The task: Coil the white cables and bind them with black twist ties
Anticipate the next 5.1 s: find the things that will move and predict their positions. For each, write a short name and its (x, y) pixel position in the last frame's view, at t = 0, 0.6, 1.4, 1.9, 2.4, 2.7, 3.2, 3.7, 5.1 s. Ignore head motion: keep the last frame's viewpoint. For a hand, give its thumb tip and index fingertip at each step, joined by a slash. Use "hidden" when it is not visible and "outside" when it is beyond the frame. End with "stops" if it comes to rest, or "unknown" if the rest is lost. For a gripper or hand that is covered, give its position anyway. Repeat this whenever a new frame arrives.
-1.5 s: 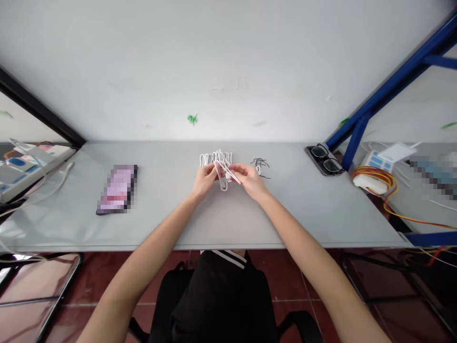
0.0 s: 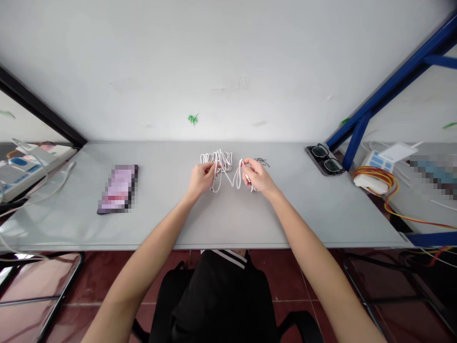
left hand: (219, 163)/(219, 175) (212, 160)/(214, 170) (228, 173)/(220, 182) (225, 171)/(219, 181) (223, 170)/(212, 180) (217, 171)/(205, 176) (215, 171)/(203, 176) (213, 160)/(204, 172) (226, 173)/(214, 181)
right hand: (240, 165)/(241, 169) (244, 162)/(246, 165) (236, 166)/(230, 159) (243, 160)/(236, 159) (257, 153)/(251, 161) (267, 149)/(260, 156) (274, 145)/(268, 154) (252, 155)/(248, 159) (233, 171)/(233, 165)

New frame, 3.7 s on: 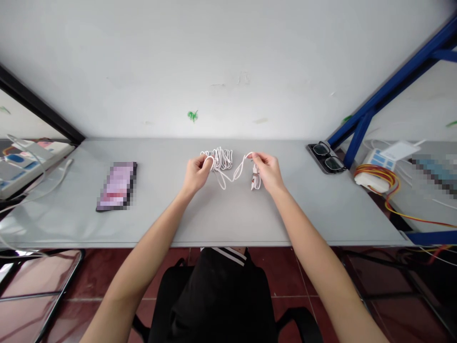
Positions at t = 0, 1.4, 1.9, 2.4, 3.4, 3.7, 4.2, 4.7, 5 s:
white cable: (230, 177) (228, 183) (228, 181) (228, 186) (224, 194) (221, 195) (227, 178) (228, 170) (223, 156)
left hand: (213, 158)/(204, 169) (226, 171)/(214, 179) (221, 163)/(212, 175) (224, 166)/(215, 179) (225, 165)/(217, 180) (226, 164)/(219, 182) (204, 150)/(203, 165) (197, 152)/(193, 161) (169, 142)/(167, 158)
right hand: (252, 152)/(248, 157) (233, 168)/(233, 162) (239, 172)/(231, 162) (234, 176)/(229, 174) (228, 189)/(220, 190) (225, 186)/(221, 190) (249, 163)/(255, 166) (270, 143)/(269, 155) (281, 139)/(280, 152)

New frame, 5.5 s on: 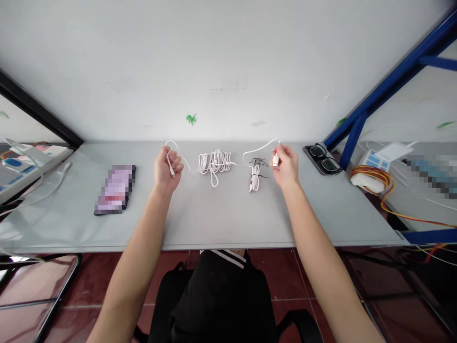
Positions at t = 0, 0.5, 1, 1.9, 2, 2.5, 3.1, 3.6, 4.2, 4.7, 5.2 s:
white cable: (220, 165) (220, 167) (225, 153) (223, 170) (223, 171) (222, 172) (220, 179) (219, 179) (228, 193) stops
left hand: (170, 144)/(169, 152) (180, 141)/(179, 157) (161, 142)/(169, 154) (168, 143)/(167, 153) (173, 141)/(173, 152) (186, 143)/(186, 152) (183, 144)/(185, 145) (206, 158)/(205, 164) (214, 165)/(208, 170) stops
right hand: (279, 142)/(278, 153) (263, 151)/(263, 154) (299, 139)/(294, 152) (297, 133)/(290, 149) (289, 135)/(281, 151) (274, 141)/(267, 153) (261, 148)/(261, 153) (242, 160)/(243, 161) stops

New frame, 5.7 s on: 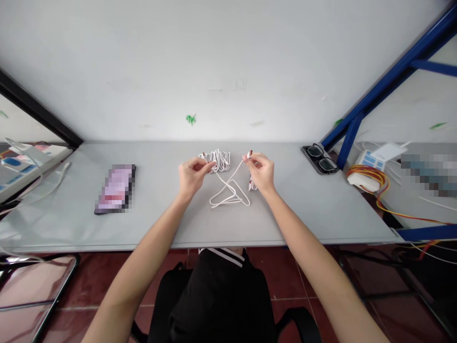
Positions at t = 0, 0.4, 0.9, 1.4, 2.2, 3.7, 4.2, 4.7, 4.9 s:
white cable: (229, 191) (230, 190) (227, 180) (229, 175) (234, 179) (221, 167) (237, 163) (235, 179) (227, 175)
left hand: (216, 162)/(208, 168) (215, 163)/(208, 170) (214, 163)/(215, 157) (211, 163)/(211, 154) (224, 169)/(222, 178) (206, 162)/(198, 170) (225, 178)/(219, 182) (221, 170)/(215, 175) (221, 171)/(221, 173)
right hand: (244, 157)/(244, 161) (245, 156)/(246, 159) (248, 157)/(245, 161) (251, 157)/(245, 156) (258, 148)/(257, 159) (230, 189)/(238, 190) (256, 149)/(257, 160) (241, 158)/(242, 164) (223, 185)/(235, 185)

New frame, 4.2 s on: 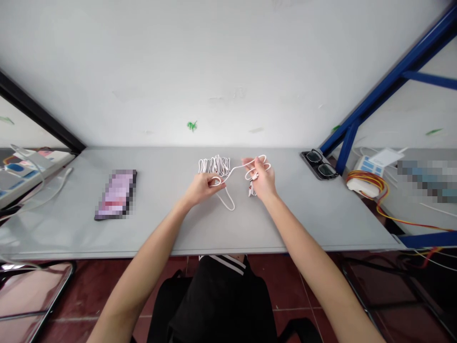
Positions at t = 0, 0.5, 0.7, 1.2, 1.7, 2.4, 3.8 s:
white cable: (236, 170) (235, 185) (226, 181) (230, 175) (239, 183) (230, 171) (231, 180)
left hand: (224, 184)/(219, 188) (221, 176)/(214, 181) (221, 177)/(221, 179) (227, 184)/(223, 174) (219, 189)/(216, 187) (220, 177)/(215, 183) (234, 192)/(233, 188)
right hand: (255, 156)/(257, 166) (241, 165)/(241, 170) (223, 192)/(234, 191) (229, 177)/(247, 183) (242, 166)/(246, 166) (230, 175)/(241, 184) (228, 174)/(227, 177)

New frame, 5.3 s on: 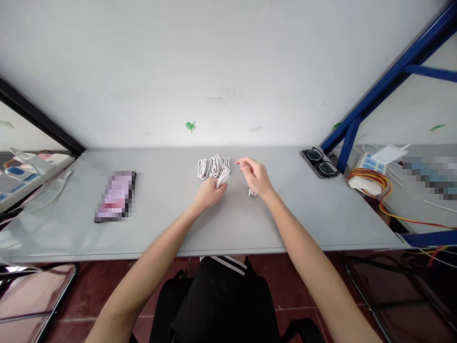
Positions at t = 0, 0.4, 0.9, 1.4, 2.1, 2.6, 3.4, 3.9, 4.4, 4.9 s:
black twist tie: hidden (259, 164) (259, 163) (256, 159) (253, 165) (254, 155) (220, 177) (221, 180) stops
left hand: (224, 186)/(216, 190) (228, 188)/(217, 192) (226, 188)/(215, 192) (224, 188)/(215, 192) (223, 189)/(215, 192) (223, 189)/(215, 192) (230, 180)/(214, 187) (219, 167)/(218, 184) (222, 169)/(215, 184) (219, 171)/(217, 187)
right hand: (241, 163)/(235, 166) (265, 167)/(265, 167) (266, 167)/(265, 167) (262, 162)/(262, 164) (259, 168)/(257, 169) (261, 161)/(261, 163) (230, 180)/(227, 186) (223, 186)/(219, 183) (220, 190)/(220, 187) (220, 191)/(217, 185)

